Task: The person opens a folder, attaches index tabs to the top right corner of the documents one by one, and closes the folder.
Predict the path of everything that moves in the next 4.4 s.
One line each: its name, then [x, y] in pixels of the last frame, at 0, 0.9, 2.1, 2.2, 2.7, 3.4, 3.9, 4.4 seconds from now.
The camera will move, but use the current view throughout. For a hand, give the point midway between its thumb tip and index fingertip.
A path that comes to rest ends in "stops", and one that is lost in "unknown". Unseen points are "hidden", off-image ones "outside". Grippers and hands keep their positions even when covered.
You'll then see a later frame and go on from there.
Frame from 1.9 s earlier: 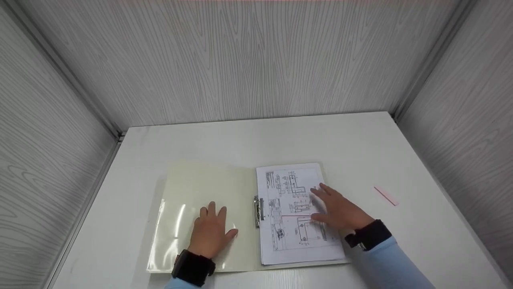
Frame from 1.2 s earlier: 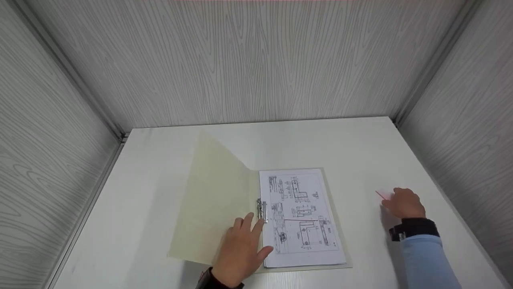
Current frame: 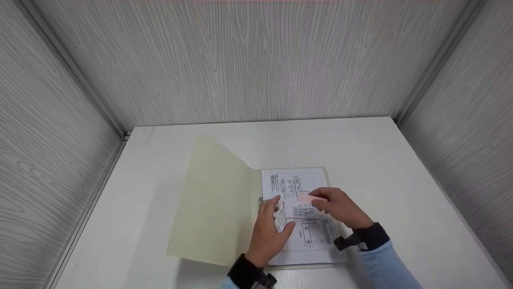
pad of pink index tabs: [309, 199] [281, 211] [280, 207] [282, 205] [280, 200] [287, 196] [291, 199] [292, 199]
left hand: [285, 204] [280, 206] [280, 203] [283, 200] [281, 197] [284, 193] stops
right hand: [307, 195] [284, 207] [283, 198] [286, 195] [284, 191] [294, 186] [285, 194] [286, 194]

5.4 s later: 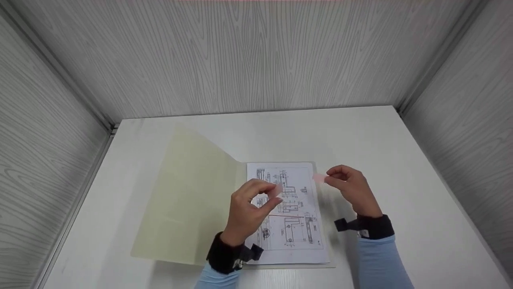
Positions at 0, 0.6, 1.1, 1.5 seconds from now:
pad of pink index tabs: [321, 178] [333, 192] [331, 198] [339, 158]
right hand: [322, 173] [329, 186] [328, 188] [334, 153]

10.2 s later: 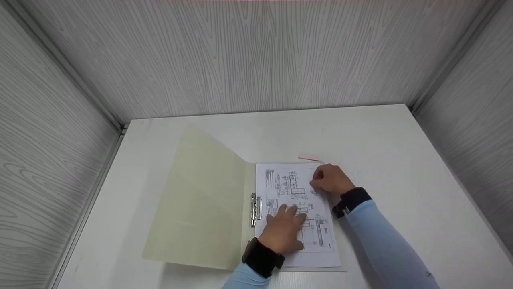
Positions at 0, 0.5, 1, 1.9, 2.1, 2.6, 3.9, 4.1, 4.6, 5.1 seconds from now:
left hand: [300, 226] [301, 226] [301, 227] [302, 226] [302, 227] [302, 226] [289, 208] stops

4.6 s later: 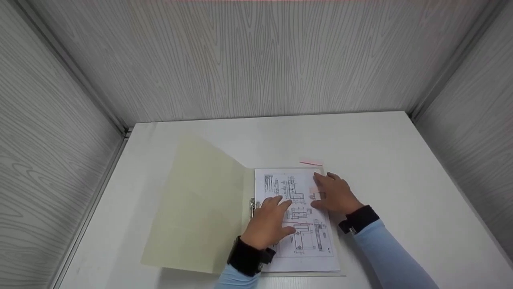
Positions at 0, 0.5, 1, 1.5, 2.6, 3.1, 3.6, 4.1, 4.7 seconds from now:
single pink index tab: [316, 191] [316, 187] [318, 180] [319, 176] [301, 168] [247, 155] [210, 171] stops
technical drawing sheet: [293, 218] [293, 216] [293, 216] [294, 216] [291, 211] [258, 203] [232, 209] stops
left hand: [290, 211] [291, 212] [291, 212] [290, 211] [288, 200] [327, 239] [293, 199] [279, 193] [293, 198]
right hand: [308, 184] [307, 177] [310, 170] [306, 175] [310, 176] [271, 209] [267, 208] [289, 186] [315, 156]

